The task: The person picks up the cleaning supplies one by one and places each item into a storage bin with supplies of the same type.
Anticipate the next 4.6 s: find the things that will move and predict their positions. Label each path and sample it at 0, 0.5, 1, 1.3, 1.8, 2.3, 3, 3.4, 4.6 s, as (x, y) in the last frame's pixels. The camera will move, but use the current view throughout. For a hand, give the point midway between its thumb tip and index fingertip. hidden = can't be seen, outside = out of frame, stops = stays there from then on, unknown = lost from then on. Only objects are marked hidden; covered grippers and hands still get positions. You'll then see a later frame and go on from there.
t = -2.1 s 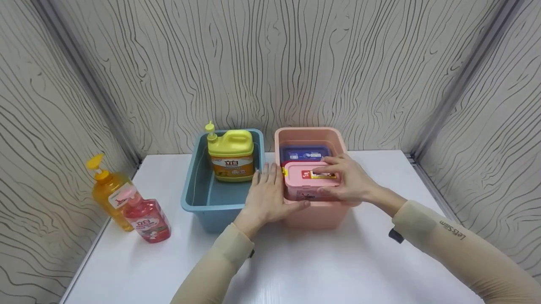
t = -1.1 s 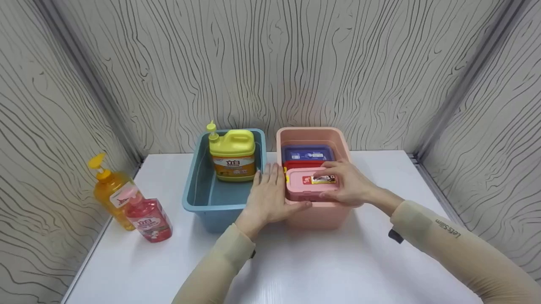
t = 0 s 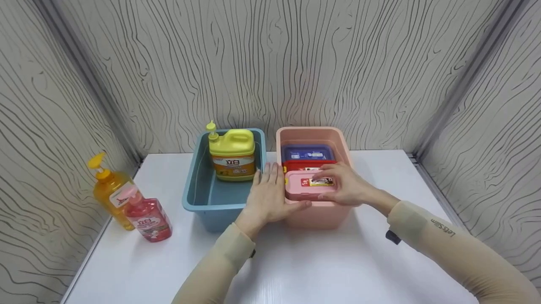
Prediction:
pink lidded plastic box: (312, 185) (314, 192) (320, 194) stops
left hand: (302, 190) (302, 190) (302, 189) (302, 189) (295, 190) (277, 187) (247, 187) (230, 186) (180, 185)
right hand: (322, 196) (322, 187) (325, 185) (325, 185) (325, 185) (320, 188) (309, 191) (299, 190) (265, 179)

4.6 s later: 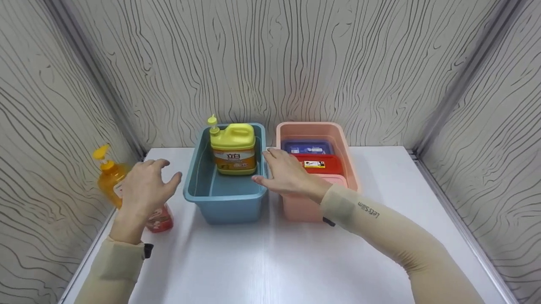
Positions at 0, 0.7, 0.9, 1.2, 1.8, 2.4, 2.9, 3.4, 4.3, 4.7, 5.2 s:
small red pump bottle: (156, 216) (156, 216) (156, 216) (156, 216) (156, 216) (152, 207) (153, 208) (154, 208) (156, 204) (153, 197) (155, 186)
left hand: (181, 176) (144, 177) (141, 179) (141, 191) (143, 196) (147, 198) (150, 199) (151, 199) (151, 191) (148, 185) (148, 172)

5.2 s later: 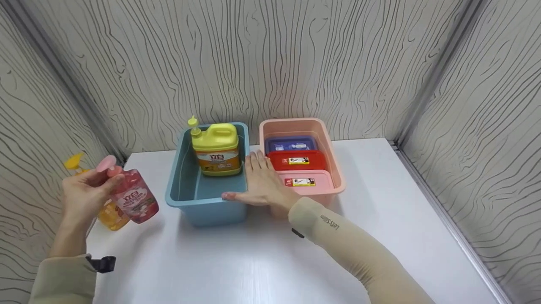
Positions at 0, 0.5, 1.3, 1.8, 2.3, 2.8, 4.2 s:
small red pump bottle: (132, 194) (133, 181) (141, 163) (153, 156) (172, 155) (188, 157) (226, 173)
left hand: (127, 180) (127, 166) (139, 144) (151, 136) (172, 136) (192, 141) (235, 163)

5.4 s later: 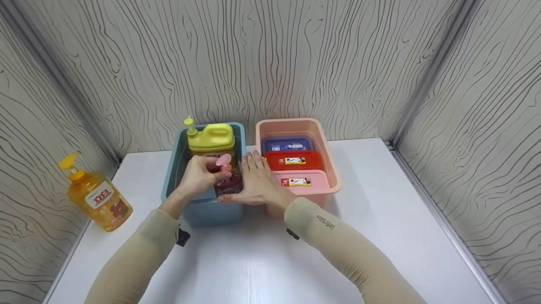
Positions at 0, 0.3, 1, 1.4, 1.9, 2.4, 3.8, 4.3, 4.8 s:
left hand: (237, 179) (237, 182) (235, 186) (236, 189) (235, 190) (235, 189) (205, 184) (191, 182) (176, 185)

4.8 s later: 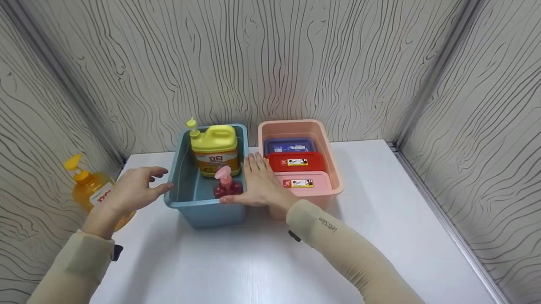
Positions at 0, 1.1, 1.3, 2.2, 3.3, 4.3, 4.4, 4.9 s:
left hand: (178, 186) (152, 190) (145, 191) (124, 193) (103, 190) (85, 184) stops

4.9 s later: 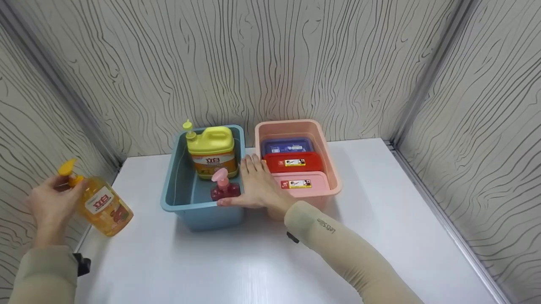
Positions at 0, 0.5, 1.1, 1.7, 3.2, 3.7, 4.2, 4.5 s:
orange pump bottle: (100, 203) (100, 203) (101, 203) (101, 203) (105, 202) (106, 196) (106, 189) (109, 184)
left hand: (83, 186) (83, 183) (83, 184) (81, 188) (86, 186) (86, 178) (85, 170) (88, 165)

